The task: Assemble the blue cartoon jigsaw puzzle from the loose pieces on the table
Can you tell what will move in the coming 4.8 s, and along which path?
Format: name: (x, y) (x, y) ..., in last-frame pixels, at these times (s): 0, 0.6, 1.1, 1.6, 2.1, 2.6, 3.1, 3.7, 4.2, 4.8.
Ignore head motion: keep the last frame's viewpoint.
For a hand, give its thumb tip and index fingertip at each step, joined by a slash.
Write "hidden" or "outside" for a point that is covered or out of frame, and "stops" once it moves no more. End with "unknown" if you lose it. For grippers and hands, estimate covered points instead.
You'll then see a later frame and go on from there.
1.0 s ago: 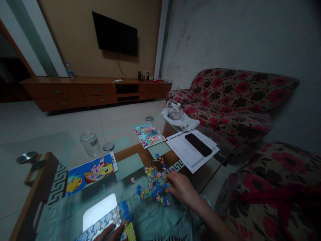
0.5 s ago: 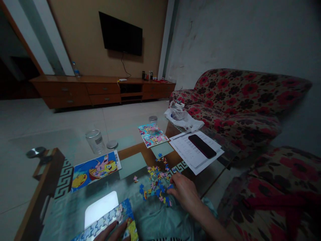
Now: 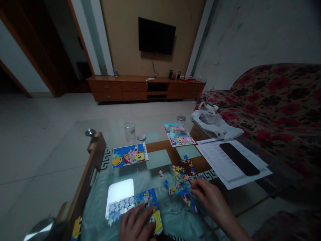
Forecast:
small pink and blue jigsaw piece: (192, 187) (146, 195) (147, 195) (146, 198) (146, 197) (146, 197) (146, 197) (146, 197) (145, 197) (144, 188)
partly assembled blue cartoon jigsaw puzzle: (139, 211) (139, 211) (139, 211) (139, 211) (139, 211) (139, 211) (139, 211) (139, 211) (140, 208) (138, 198)
left hand: (156, 236)/(152, 224) (153, 232)/(154, 224) (151, 231)/(154, 224) (150, 233)/(154, 221) (148, 229)/(150, 216) (142, 227)/(150, 211) (136, 224)/(131, 204) (132, 230)/(129, 208) (136, 230)/(131, 208) (135, 218)/(132, 197)
right hand: (193, 191)/(192, 192) (151, 198)/(148, 199) (153, 195)/(149, 195) (152, 195)/(150, 197) (159, 190)/(157, 194) (165, 212)/(155, 212) (161, 212)/(148, 200) (161, 212)/(151, 211) (155, 223)/(149, 219) (156, 207)/(144, 206)

